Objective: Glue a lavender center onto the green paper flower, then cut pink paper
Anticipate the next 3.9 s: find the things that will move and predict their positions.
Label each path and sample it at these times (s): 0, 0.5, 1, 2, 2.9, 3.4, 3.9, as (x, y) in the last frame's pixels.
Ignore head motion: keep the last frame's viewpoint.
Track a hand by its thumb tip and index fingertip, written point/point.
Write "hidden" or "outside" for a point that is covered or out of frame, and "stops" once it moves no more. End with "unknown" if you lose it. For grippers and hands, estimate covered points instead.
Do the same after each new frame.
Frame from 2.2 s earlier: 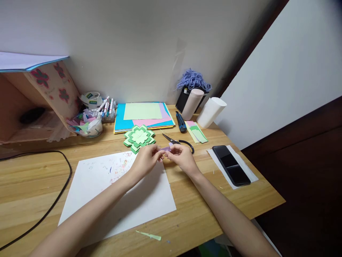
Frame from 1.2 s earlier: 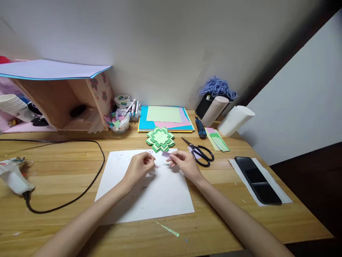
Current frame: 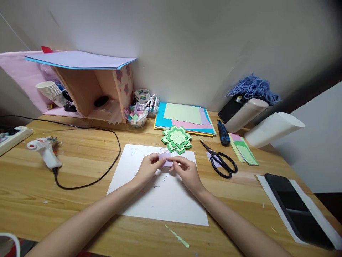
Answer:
left hand: (167, 158)/(166, 163) (167, 160)/(168, 161) (171, 164)/(171, 161) (171, 164)/(172, 166) (168, 164)/(169, 166) (166, 162)/(167, 165) (168, 169)/(165, 171)
right hand: (173, 163)/(168, 160) (171, 167)/(169, 164) (172, 163)/(173, 164) (172, 163)/(173, 159) (169, 167)/(172, 164) (172, 164)/(171, 160) (170, 165)/(172, 166)

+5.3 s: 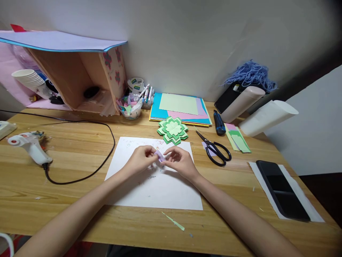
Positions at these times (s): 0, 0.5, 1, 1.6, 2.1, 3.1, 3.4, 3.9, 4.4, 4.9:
left hand: (160, 156)/(159, 158) (155, 157)/(156, 154) (162, 165)/(159, 163) (161, 163)/(159, 164) (160, 160)/(155, 163) (158, 160)/(155, 163) (159, 160)/(154, 158) (158, 160)/(154, 155) (158, 160)/(157, 155) (164, 156)/(163, 163)
right hand: (163, 161)/(165, 156) (166, 157)/(164, 152) (168, 161)/(163, 158) (167, 163)/(168, 164) (167, 162)/(168, 163) (165, 159)/(168, 159) (167, 158)/(168, 160) (170, 162)/(168, 166) (169, 163)/(163, 161) (169, 153)/(167, 153)

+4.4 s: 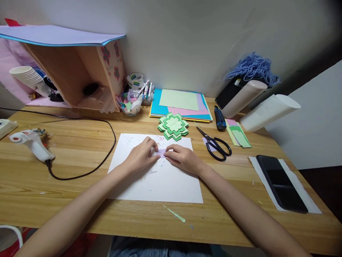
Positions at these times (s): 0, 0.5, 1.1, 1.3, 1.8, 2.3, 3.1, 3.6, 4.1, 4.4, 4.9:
left hand: (159, 155)/(158, 151) (164, 152)/(163, 158) (163, 150)/(166, 154) (164, 150)/(164, 157) (164, 149)/(163, 158) (165, 152)/(166, 157) (165, 152)/(164, 158) (163, 154)/(166, 156) (166, 156)/(167, 157) (166, 157)/(165, 158) (167, 159)/(163, 160)
right hand: (169, 158)/(164, 157) (169, 149)/(168, 149) (169, 151)/(167, 151) (170, 152)/(166, 150) (170, 157)/(163, 154) (168, 153)/(168, 154) (167, 154)/(169, 156) (166, 152)/(169, 154) (166, 154)/(167, 156) stops

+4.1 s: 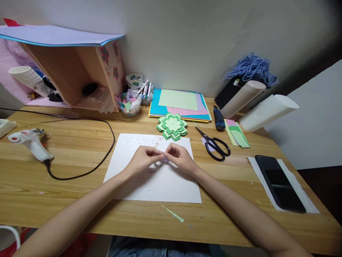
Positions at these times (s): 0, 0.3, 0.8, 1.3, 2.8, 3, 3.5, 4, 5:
left hand: (165, 156)/(166, 157) (165, 157)/(164, 158) (166, 159)/(162, 161) (164, 159)/(162, 163) (161, 157)/(159, 158) (161, 156)/(158, 158) (162, 156)/(157, 157) (161, 156)/(163, 156) (165, 154)/(165, 157)

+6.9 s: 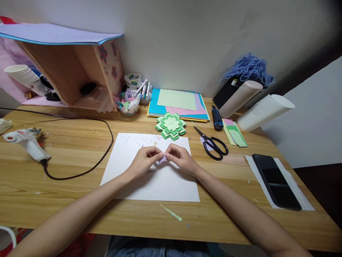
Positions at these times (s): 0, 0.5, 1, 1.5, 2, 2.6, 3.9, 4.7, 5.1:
left hand: (164, 154)/(164, 159) (164, 154)/(163, 158) (165, 153)/(165, 152) (163, 155)/(164, 156) (163, 154)/(164, 156) (165, 156)/(163, 157) (167, 158)/(165, 161) stops

